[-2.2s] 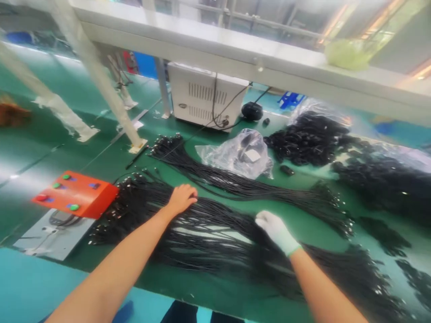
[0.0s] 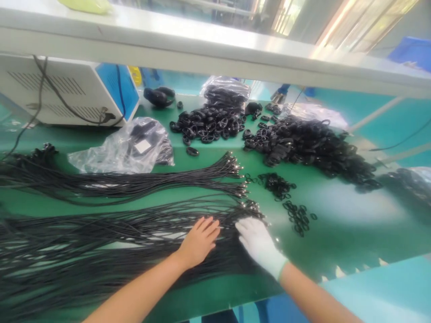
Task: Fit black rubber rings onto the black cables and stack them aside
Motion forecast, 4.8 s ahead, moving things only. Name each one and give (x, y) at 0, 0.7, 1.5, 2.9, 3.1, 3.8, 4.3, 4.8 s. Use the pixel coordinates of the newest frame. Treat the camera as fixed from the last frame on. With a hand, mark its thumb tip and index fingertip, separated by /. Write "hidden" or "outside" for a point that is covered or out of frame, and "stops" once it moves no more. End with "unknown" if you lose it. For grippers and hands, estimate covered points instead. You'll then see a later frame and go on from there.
large bundle of black cables: (114, 253) (142, 243) (164, 245) (137, 259) (129, 255) (97, 267) (43, 285) (49, 269)
left hand: (217, 243)/(224, 231) (237, 210)/(236, 207) (224, 178)/(223, 173) (109, 263)/(118, 240) (95, 264)/(103, 241) outside outside outside
right hand: (243, 230)/(238, 224) (249, 227)/(250, 225) (248, 209)/(247, 208) (193, 211)/(196, 212) (186, 217)/(188, 215) unknown

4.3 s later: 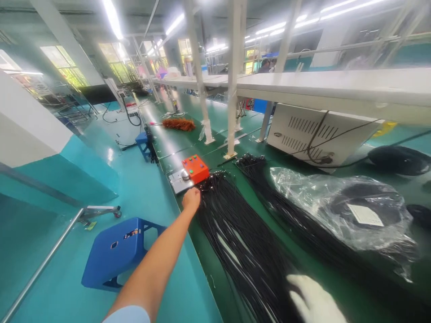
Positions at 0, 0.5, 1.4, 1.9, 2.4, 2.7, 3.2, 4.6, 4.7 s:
large bundle of black cables: (242, 247) (248, 239) (272, 281) (279, 292) outside (303, 305) outside outside outside
left hand: (200, 194)/(197, 192) (207, 193)/(204, 192) (226, 238)/(234, 235) (227, 209)/(224, 208) (213, 199)/(209, 194) outside/(289, 322) outside unknown
right hand: (296, 290)/(289, 279) (251, 276)/(241, 267) outside outside outside outside unknown

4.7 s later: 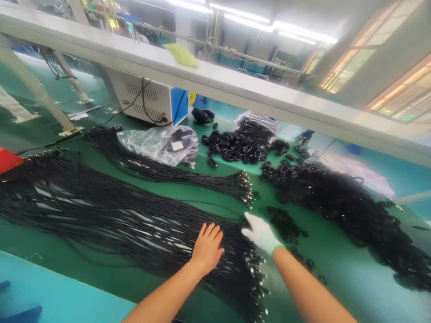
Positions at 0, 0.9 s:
large bundle of black cables: (138, 223) (197, 243)
left hand: (221, 249)/(224, 234) (248, 249)/(250, 238)
right hand: (247, 229)/(246, 217) (262, 237)/(256, 228)

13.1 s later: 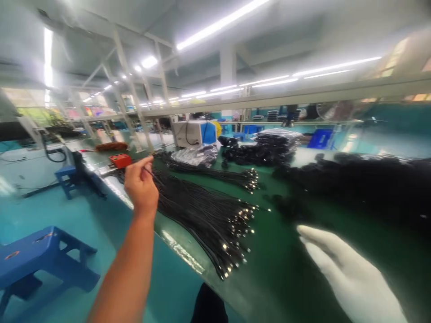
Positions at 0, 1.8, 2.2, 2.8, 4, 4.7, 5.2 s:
single black cable: (152, 175) (326, 272) (334, 285) (322, 270) (312, 265) (308, 267) (307, 277)
left hand: (154, 170)/(161, 160) (274, 266)/(272, 271) unknown
right hand: (310, 248)/(305, 233) (392, 224)/(389, 239) (340, 230)/(320, 229) (335, 263)/(302, 260) (322, 242)/(300, 232) (324, 248)/(304, 240) (303, 262)/(283, 251)

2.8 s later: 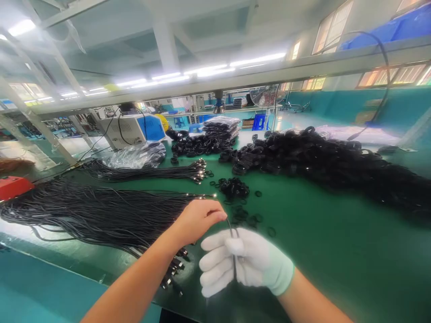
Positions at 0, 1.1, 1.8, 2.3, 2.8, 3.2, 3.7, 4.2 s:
single black cable: (234, 247) (232, 242) (230, 245) (226, 257) (226, 249) (228, 242) (216, 271) (219, 274)
left hand: (222, 213)/(222, 222) (211, 260)/(213, 268) (200, 232)/(205, 237) (219, 258)/(212, 261) (201, 245)/(206, 253) (213, 259)/(212, 272) (207, 242)/(208, 245) (211, 247)/(214, 248)
right hand: (233, 241)/(215, 247) (230, 222)/(219, 217) (228, 229)/(219, 225) (217, 248)/(207, 241) (224, 230)/(214, 223) (223, 227)/(215, 219) (207, 265)/(202, 266) (214, 265)/(205, 267)

